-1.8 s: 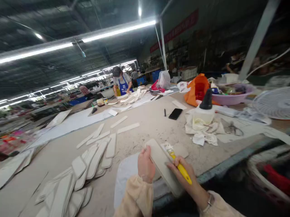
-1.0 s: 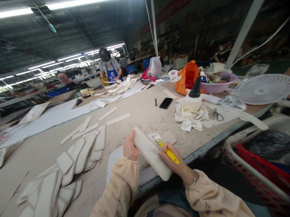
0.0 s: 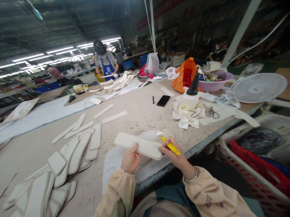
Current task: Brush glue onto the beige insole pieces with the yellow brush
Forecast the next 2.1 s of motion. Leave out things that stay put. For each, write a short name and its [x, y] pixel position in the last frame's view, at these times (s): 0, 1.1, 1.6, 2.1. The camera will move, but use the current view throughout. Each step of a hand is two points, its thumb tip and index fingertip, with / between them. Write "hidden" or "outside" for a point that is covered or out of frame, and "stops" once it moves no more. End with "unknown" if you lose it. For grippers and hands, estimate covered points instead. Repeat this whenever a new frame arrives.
yellow glue brush: [169, 144] [164, 151] [156, 155] [181, 139]
two-layer beige and white insole: [138, 146] [137, 154] [119, 162] [60, 158]
left hand: [138, 144]/[136, 139] [115, 147]/[120, 147] [113, 162]/[113, 158] [75, 158]/[68, 157]
right hand: [162, 147]/[168, 146] [155, 155]/[163, 152] [150, 162]/[155, 160] [175, 135]/[177, 137]

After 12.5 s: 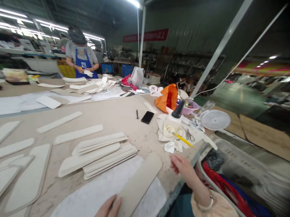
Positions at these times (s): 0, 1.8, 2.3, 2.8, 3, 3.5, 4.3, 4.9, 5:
yellow glue brush: [182, 139] [183, 132] [183, 134] [169, 170] [146, 190] [147, 182] [156, 176] [161, 165] [165, 164]
right hand: [168, 154]/[169, 161] [183, 130]/[181, 131] [184, 132]/[183, 132] [178, 161]/[175, 164] [152, 177]/[151, 178] [151, 173]/[150, 172] [160, 167]/[158, 168] [165, 157]/[164, 158] [167, 157]/[166, 158]

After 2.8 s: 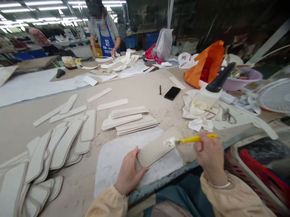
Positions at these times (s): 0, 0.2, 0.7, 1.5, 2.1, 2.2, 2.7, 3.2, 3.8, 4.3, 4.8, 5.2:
yellow glue brush: [190, 140] [163, 150] [165, 145] [174, 142] [182, 135] [186, 135] [176, 142] [190, 137] [185, 140] [165, 158] [159, 165] [195, 139]
right hand: [203, 134]/[199, 138] [170, 143]/[169, 144] [169, 140]/[168, 140] [180, 137]/[177, 138] [187, 130]/[185, 132] [190, 130]/[188, 132] [180, 135]/[179, 137] [186, 139]/[186, 137] [182, 143]/[182, 139] [167, 161]/[164, 158] [161, 166]/[158, 167] [198, 138]/[195, 138]

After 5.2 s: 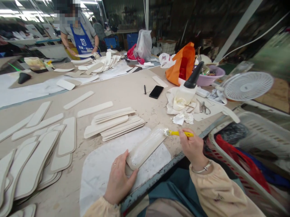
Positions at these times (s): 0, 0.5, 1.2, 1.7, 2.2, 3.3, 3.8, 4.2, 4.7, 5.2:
yellow glue brush: [178, 133] [164, 148] [153, 153] [146, 154] [173, 133] hidden hidden hidden [179, 117] [180, 120]
white insole strip: hidden hidden hidden hidden [114, 115] [116, 113] [118, 113] [115, 107] [114, 106] [148, 131]
left hand: [134, 168]/[128, 151] [133, 167]/[127, 151] [134, 169]/[128, 152] [134, 169]/[127, 152] [131, 172]/[127, 154] [111, 114]/[109, 112] [110, 115]/[109, 114] [110, 112]/[108, 111] [107, 105]/[106, 105] [131, 137]/[132, 137]
right hand: [181, 131]/[179, 131] [164, 150]/[161, 149] [159, 145]/[157, 149] [153, 147]/[151, 151] [182, 127]/[180, 131] unknown

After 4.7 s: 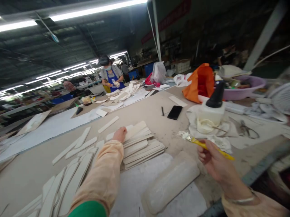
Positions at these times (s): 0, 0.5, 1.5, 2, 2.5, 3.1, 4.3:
yellow glue brush: [205, 146] [206, 151] [196, 162] [194, 161] [193, 159] [199, 165] [215, 159]
beige insole piece: [172, 183] [172, 183] [172, 183] [172, 183] [172, 183] [172, 187] [184, 194]
white insole strip: [134, 131] [168, 163] [171, 180] [171, 183] [170, 185] [171, 184] [183, 193]
left hand: [129, 130]/[128, 129] [150, 168]/[151, 167] [150, 192]/[147, 181] [150, 192]/[149, 184] [149, 191]/[149, 188] [150, 190]/[148, 187] [174, 190]/[170, 200]
right hand: [206, 142]/[201, 141] [205, 151]/[203, 151] [186, 164]/[192, 162] [187, 164]/[189, 162] [188, 164]/[187, 163] [191, 170]/[194, 169] [201, 160]/[210, 159]

